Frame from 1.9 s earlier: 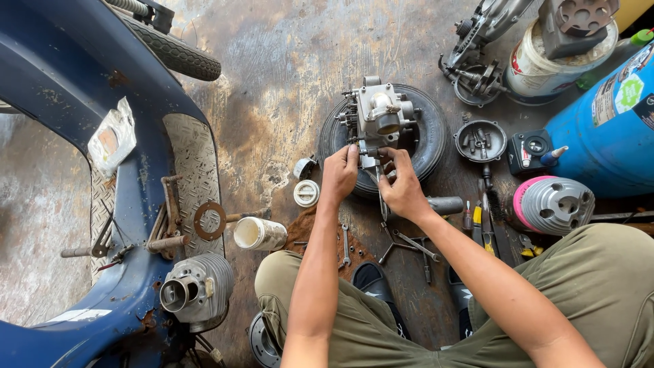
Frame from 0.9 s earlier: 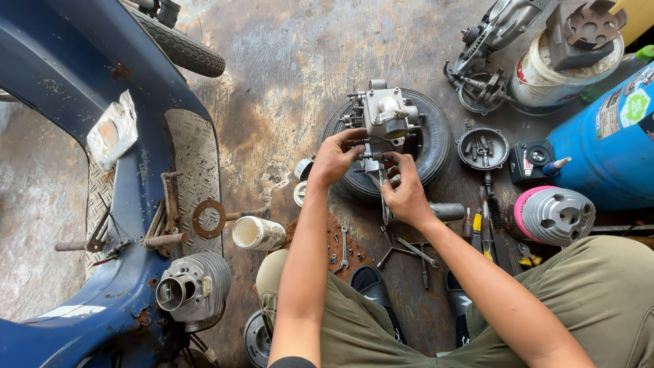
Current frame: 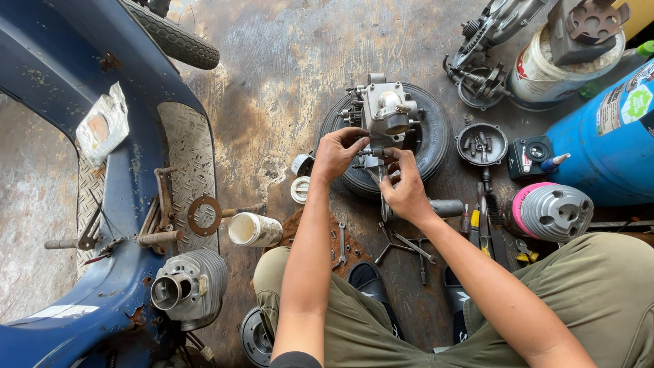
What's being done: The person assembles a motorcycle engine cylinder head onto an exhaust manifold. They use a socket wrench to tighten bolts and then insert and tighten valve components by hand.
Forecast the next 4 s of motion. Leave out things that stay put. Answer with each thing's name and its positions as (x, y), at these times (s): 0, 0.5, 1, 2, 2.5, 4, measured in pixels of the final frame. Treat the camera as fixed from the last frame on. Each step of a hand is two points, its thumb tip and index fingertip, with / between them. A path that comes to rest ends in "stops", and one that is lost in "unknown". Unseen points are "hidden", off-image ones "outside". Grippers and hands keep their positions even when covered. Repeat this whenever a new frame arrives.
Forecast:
left hand: (368, 140)/(367, 133) (365, 140)/(361, 132) (360, 139)/(359, 139) (354, 132)/(357, 149) (359, 137)/(357, 141) (358, 170)/(358, 163)

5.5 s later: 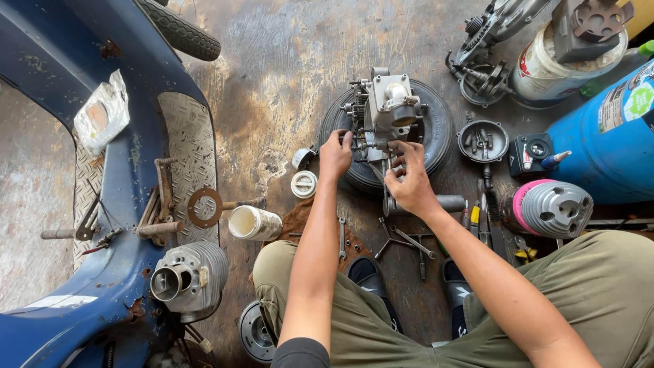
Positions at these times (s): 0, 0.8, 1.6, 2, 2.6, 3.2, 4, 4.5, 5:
left hand: (349, 134)/(346, 133) (354, 135)/(354, 136) (355, 138)/(356, 140) (355, 136)/(356, 144) stops

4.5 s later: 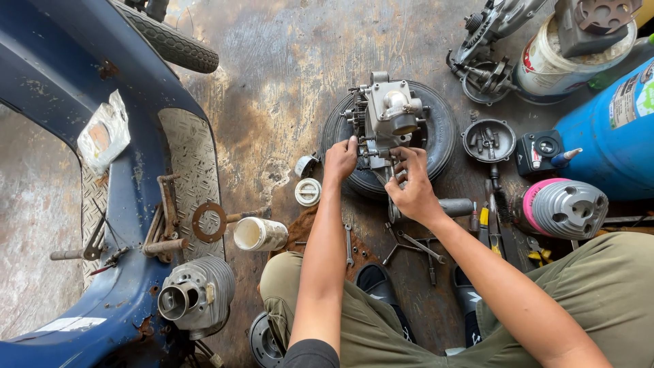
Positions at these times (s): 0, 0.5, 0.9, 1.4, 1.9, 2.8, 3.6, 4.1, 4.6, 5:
left hand: (353, 138)/(355, 154) (351, 134)/(355, 151) (351, 134)/(354, 155) (355, 138)/(357, 146) (357, 135)/(354, 154) (360, 142)/(361, 144) (356, 125)/(355, 113) (347, 126)/(341, 108) (355, 141)/(355, 146) (360, 143)/(359, 142)

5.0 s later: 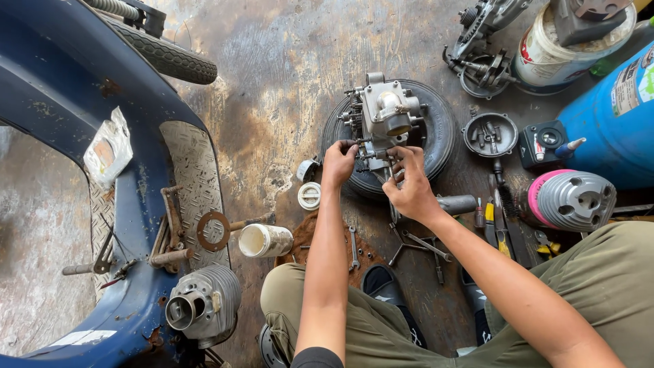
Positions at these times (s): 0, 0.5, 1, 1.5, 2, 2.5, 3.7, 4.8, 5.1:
left hand: (357, 147)/(357, 146) (349, 140)/(353, 151) (348, 141)/(354, 158) (347, 141)/(353, 161) (346, 141)/(357, 158) (338, 129)/(353, 144) (341, 132)/(353, 144) (348, 139)/(353, 153) (353, 143)/(355, 148)

